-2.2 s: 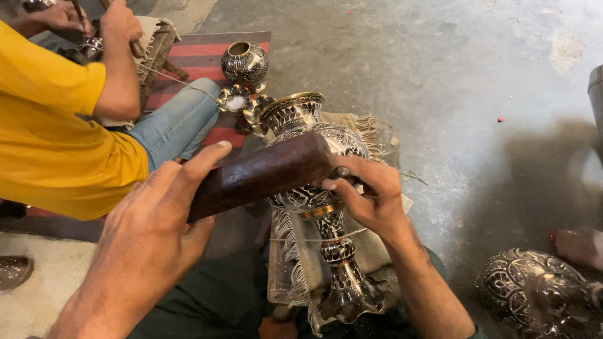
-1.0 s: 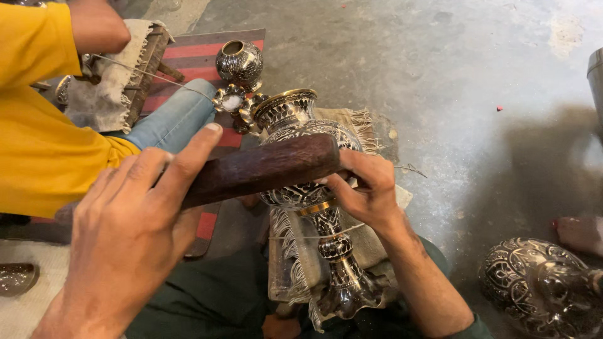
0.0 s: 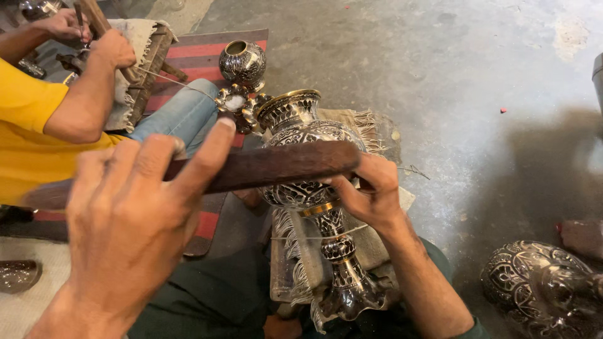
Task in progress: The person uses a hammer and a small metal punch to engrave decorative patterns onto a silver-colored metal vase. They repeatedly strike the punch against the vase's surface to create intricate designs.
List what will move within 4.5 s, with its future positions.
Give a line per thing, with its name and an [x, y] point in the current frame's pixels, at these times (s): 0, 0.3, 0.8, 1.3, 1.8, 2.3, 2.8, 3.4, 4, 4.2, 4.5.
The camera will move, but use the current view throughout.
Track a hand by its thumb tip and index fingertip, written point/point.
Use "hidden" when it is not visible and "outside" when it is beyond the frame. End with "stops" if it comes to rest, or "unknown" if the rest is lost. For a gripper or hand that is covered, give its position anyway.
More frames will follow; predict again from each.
dark wooden mallet stick: [221, 171] [231, 164] [201, 175] [185, 172] [177, 172] [253, 284] [280, 275] stops
small metal punch: [346, 176] [347, 176] [343, 174] [340, 172] [337, 170] [369, 175] [437, 165] [414, 267] [389, 273] [395, 258] [392, 257]
left hand: [191, 176]/[226, 127] [203, 188]/[219, 122] [188, 175]/[226, 131] [190, 169]/[224, 127] [186, 168]/[218, 125] [262, 305]/[250, 259] [257, 205]/[250, 179] [293, 102]/[295, 98] [278, 98]/[287, 106] [278, 100]/[286, 109] [277, 102]/[283, 116]
right hand: [332, 172]/[323, 171] [328, 172]/[325, 167] [334, 171]/[326, 172] [328, 173]/[323, 171] [334, 175]/[326, 176] [340, 188]/[359, 171] [424, 159]/[422, 168] [429, 250]/[414, 270] [372, 260]/[389, 285] [375, 252]/[387, 268] [375, 249]/[383, 263]

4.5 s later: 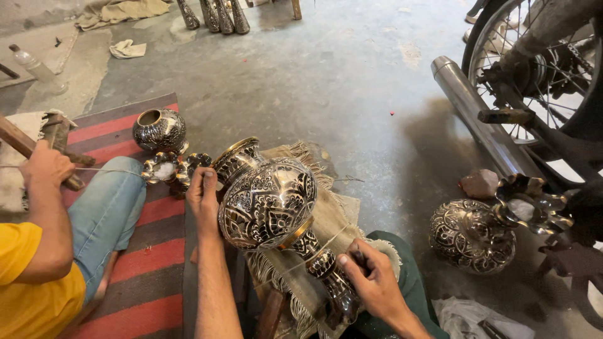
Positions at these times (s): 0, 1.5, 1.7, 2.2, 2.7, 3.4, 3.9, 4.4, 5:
small metal punch: [358, 260] [349, 211] [352, 212] hidden hidden [400, 302] [348, 250] [366, 263] hidden
engraved silver vase: [280, 221] [277, 214] [278, 215] [277, 214] [272, 207] [273, 180] [270, 197] [287, 223] [287, 223]
thin white string: [316, 255] [322, 252] [322, 255] [319, 254] [344, 232] [333, 310] [321, 252] [332, 275] [327, 269]
left hand: [211, 158]/[220, 168] [208, 149]/[220, 168] [210, 145]/[218, 167] [209, 139]/[219, 159] [201, 143]/[209, 163] [203, 210]/[211, 195] [306, 260]/[303, 239] [316, 280]/[312, 271] [320, 311]/[313, 287]
right hand: [342, 259]/[353, 269] [312, 196]/[327, 213] [323, 186]/[324, 180] [299, 203]/[295, 191] [354, 205]/[354, 209] [372, 313]/[375, 305] [323, 255]/[321, 240] [352, 262]/[354, 252] [362, 243]/[355, 232]

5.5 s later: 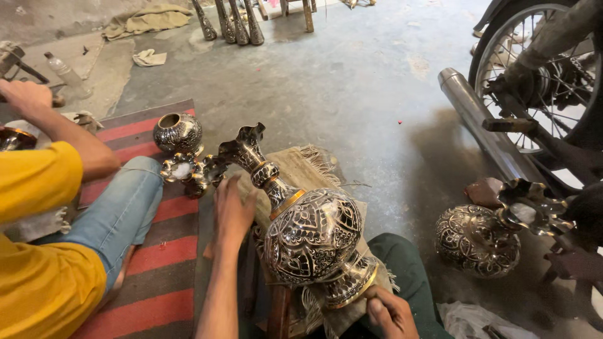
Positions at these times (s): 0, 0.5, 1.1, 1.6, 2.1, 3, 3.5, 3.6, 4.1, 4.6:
dark wooden mallet stick: [279, 313] [279, 313] [279, 313] [279, 313] [279, 313] outside [258, 274] [260, 264] [260, 236] [263, 224]
small metal punch: hidden hidden hidden hidden hidden [379, 232] [347, 227] [347, 228] [343, 228] [338, 232]
engraved silver vase: [304, 224] [309, 227] [331, 253] [327, 253] [323, 251] stops
beige fringed cloth: [297, 177] [276, 183] [271, 268] stops
left hand: [259, 183]/[239, 162] [254, 184]/[250, 188] [203, 226]/[184, 215] [224, 213]/[215, 208] [194, 225]/[199, 214] [255, 337]/[241, 301] [252, 312]/[250, 231] [249, 305]/[252, 220] [243, 275]/[259, 197] [241, 265]/[254, 191]
right hand: [365, 292]/[352, 292] [374, 255]/[364, 267] [405, 246]/[396, 267] [401, 258]/[391, 278] [396, 262]/[384, 274] [377, 237]/[375, 220] [343, 240]/[339, 221] [342, 239]/[339, 219] [341, 240]/[337, 216] [335, 243]/[333, 219]

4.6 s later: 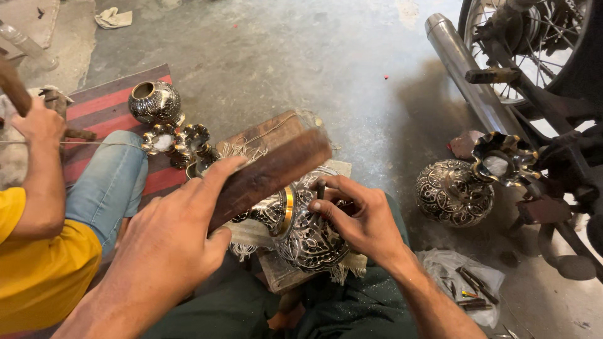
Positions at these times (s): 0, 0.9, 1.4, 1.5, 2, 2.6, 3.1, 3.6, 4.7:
dark wooden mallet stick: [240, 193] [215, 209] [228, 196] [214, 207] [236, 190] [235, 191] [227, 205] [234, 221] [218, 225]
left hand: [224, 232]/[229, 160] [223, 228]/[235, 160] [215, 224]/[242, 158] [217, 225]/[242, 159] [214, 220]/[239, 155] [215, 223]/[238, 150] [215, 244]/[218, 169] [219, 261]/[223, 188] [215, 244]/[234, 179]
right hand: [316, 205]/[314, 183] [316, 208]/[314, 185] [320, 209]/[312, 186] [318, 210]/[313, 187] [319, 208]/[312, 185] [314, 206]/[313, 186] [321, 206]/[309, 187] [318, 211]/[310, 189] [316, 213]/[311, 200]

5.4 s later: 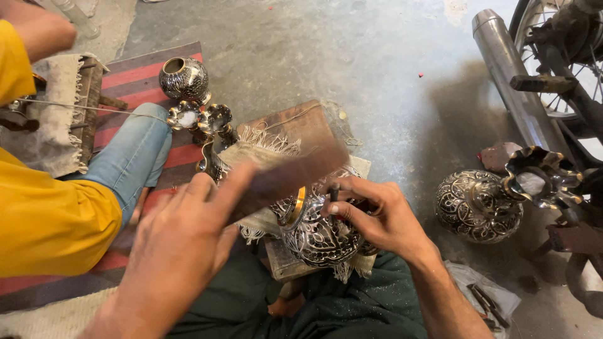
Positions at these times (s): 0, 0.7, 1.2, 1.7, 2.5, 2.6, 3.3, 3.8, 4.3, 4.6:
dark wooden mallet stick: [245, 195] [229, 202] [233, 188] [221, 198] [241, 201] [248, 193] [228, 206] [235, 203] [227, 203] [245, 192]
left hand: [225, 223]/[247, 161] [216, 225]/[245, 158] [227, 228]/[223, 147] [213, 221]/[232, 157] [226, 238]/[243, 161] [233, 237]/[245, 155] [223, 225]/[243, 163] [218, 221]/[242, 168] [225, 224]/[249, 165] [221, 216]/[251, 164]
right hand: [334, 208]/[325, 190] [328, 204]/[320, 194] [325, 200]/[318, 181] [330, 199]/[320, 182] [333, 215]/[330, 192] [332, 215]/[330, 192] [328, 216]/[328, 204] [329, 216]/[327, 204] [331, 215]/[327, 209] [332, 213]/[326, 194]

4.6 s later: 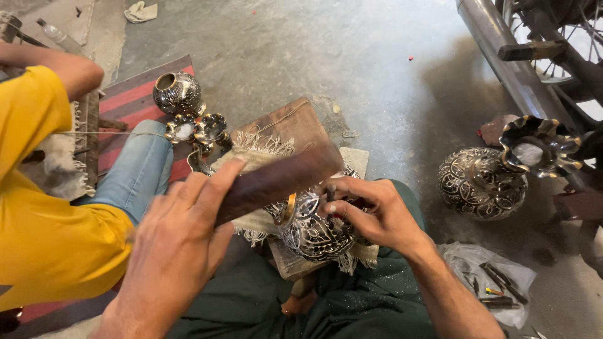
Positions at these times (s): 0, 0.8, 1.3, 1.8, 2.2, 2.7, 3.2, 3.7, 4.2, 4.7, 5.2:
dark wooden mallet stick: [240, 196] [225, 203] [231, 203] [238, 214] [221, 215] [245, 206] [226, 214] [238, 210] [242, 203] [237, 200] [218, 210]
small metal punch: [331, 197] [328, 194] [337, 197] [333, 202] [328, 206] [328, 204] [329, 211] [330, 210] [328, 208] [325, 197] [324, 201]
left hand: [220, 222]/[241, 167] [216, 227]/[232, 157] [218, 244]/[219, 172] [227, 251]/[224, 185] [218, 241]/[241, 175] [220, 241]/[235, 176] [215, 234]/[238, 178] [225, 234]/[238, 175] [218, 229]/[241, 175] [224, 235]/[226, 169] [212, 227]/[237, 167]
right hand: [331, 207]/[323, 189] [325, 204]/[320, 195] [334, 208]/[325, 192] [330, 211]/[324, 193] [324, 212]/[321, 200] [326, 215]/[322, 196] [326, 216]/[321, 206] [330, 217]/[321, 208] [328, 216]/[320, 211] [326, 207]/[317, 190] [323, 211]/[317, 202]

